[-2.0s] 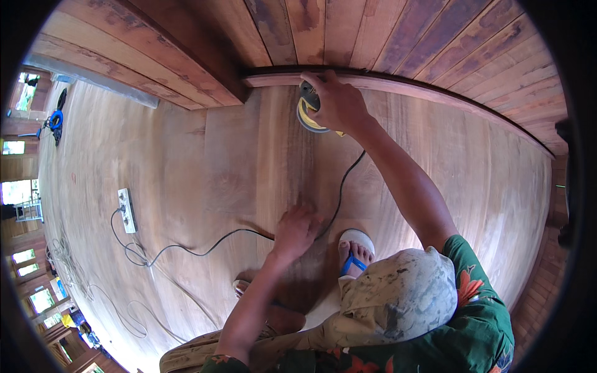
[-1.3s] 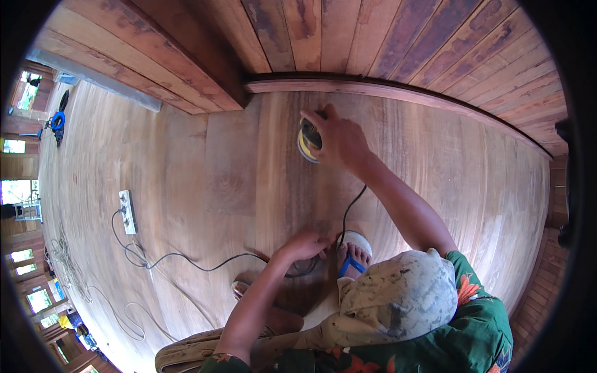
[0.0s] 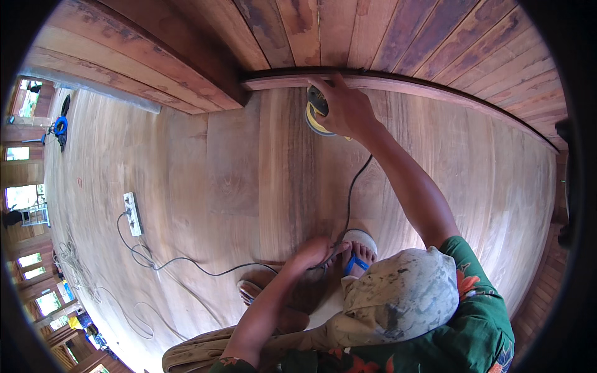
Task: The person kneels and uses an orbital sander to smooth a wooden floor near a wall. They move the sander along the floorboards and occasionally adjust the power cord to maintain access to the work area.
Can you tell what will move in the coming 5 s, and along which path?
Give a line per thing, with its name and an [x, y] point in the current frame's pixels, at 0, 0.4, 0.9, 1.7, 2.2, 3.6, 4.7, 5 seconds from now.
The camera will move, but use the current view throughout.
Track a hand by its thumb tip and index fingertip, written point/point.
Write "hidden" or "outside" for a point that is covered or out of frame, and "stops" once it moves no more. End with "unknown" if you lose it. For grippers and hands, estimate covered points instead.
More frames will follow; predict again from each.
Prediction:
yellow and black orbital sander: [322, 113] [332, 145] [322, 118] [330, 143] [323, 112] [322, 104] [317, 110] [316, 103]
black power cord: [314, 268] [317, 278] [315, 270] [315, 278] [312, 268] [296, 241] stops
left hand: [348, 245]/[330, 261] [348, 245]/[330, 262] [344, 248]/[328, 260] [345, 246]/[330, 261] [347, 247]/[329, 262] [256, 200]/[256, 208] stops
right hand: [321, 114]/[312, 78] [336, 156]/[326, 117] [323, 124]/[316, 87] [333, 154]/[325, 118] [322, 110]/[315, 77] [320, 102]/[313, 69] [317, 112]/[312, 76] [315, 102]/[310, 69]

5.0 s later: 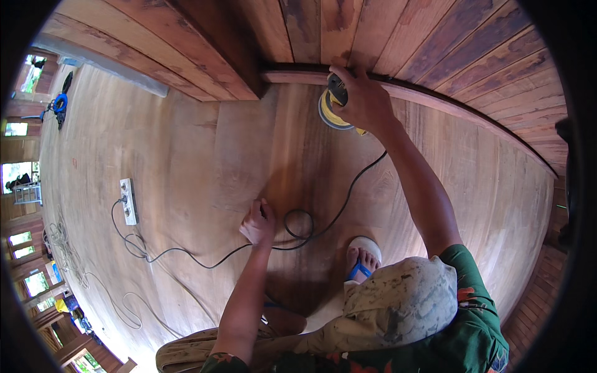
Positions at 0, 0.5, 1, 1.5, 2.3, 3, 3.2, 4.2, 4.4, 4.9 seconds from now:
yellow and black orbital sander: [337, 104] [346, 113] [369, 107] [402, 114] [371, 107] [350, 105] [376, 108] [340, 103] [349, 105] [341, 105]
right hand: [335, 103]/[335, 68] [345, 114]/[345, 77] [367, 107]/[374, 73] [403, 110]/[414, 81] [371, 106]/[379, 73] [348, 105]/[354, 69] [374, 107]/[384, 75] [336, 104]/[339, 68] [347, 105]/[352, 70] [338, 105]/[342, 69]

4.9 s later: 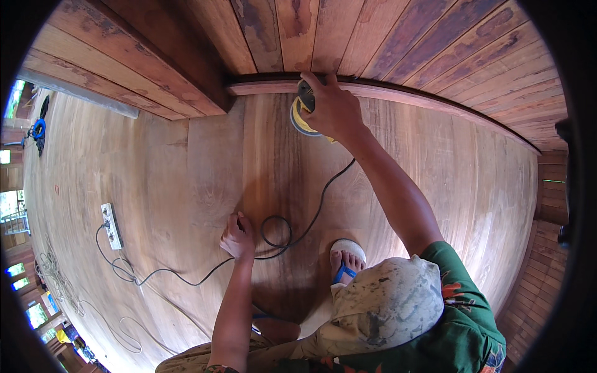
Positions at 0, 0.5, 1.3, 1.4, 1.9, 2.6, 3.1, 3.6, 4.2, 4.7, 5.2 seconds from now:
yellow and black orbital sander: [308, 111] [329, 110] [318, 111] [328, 113] [300, 119] [330, 118] [278, 114] [244, 115] [237, 135] [250, 122] [252, 143]
left hand: [240, 212]/[239, 219] [240, 212]/[239, 220] [240, 213]/[240, 221] [241, 213]/[240, 222] [241, 213]/[241, 222] [243, 213]/[242, 221] [246, 213]/[245, 218] [249, 213]/[249, 220] [250, 211]/[251, 219] [228, 204]/[229, 207] [235, 192]/[228, 189]
right hand: [305, 111]/[306, 74] [329, 110]/[335, 74] [317, 112]/[321, 75] [328, 113]/[334, 77] [298, 119]/[299, 84] [331, 118]/[335, 82] [276, 112]/[272, 77] [242, 113]/[237, 80] [239, 133]/[229, 98] [251, 121]/[242, 86] [251, 145]/[239, 108]

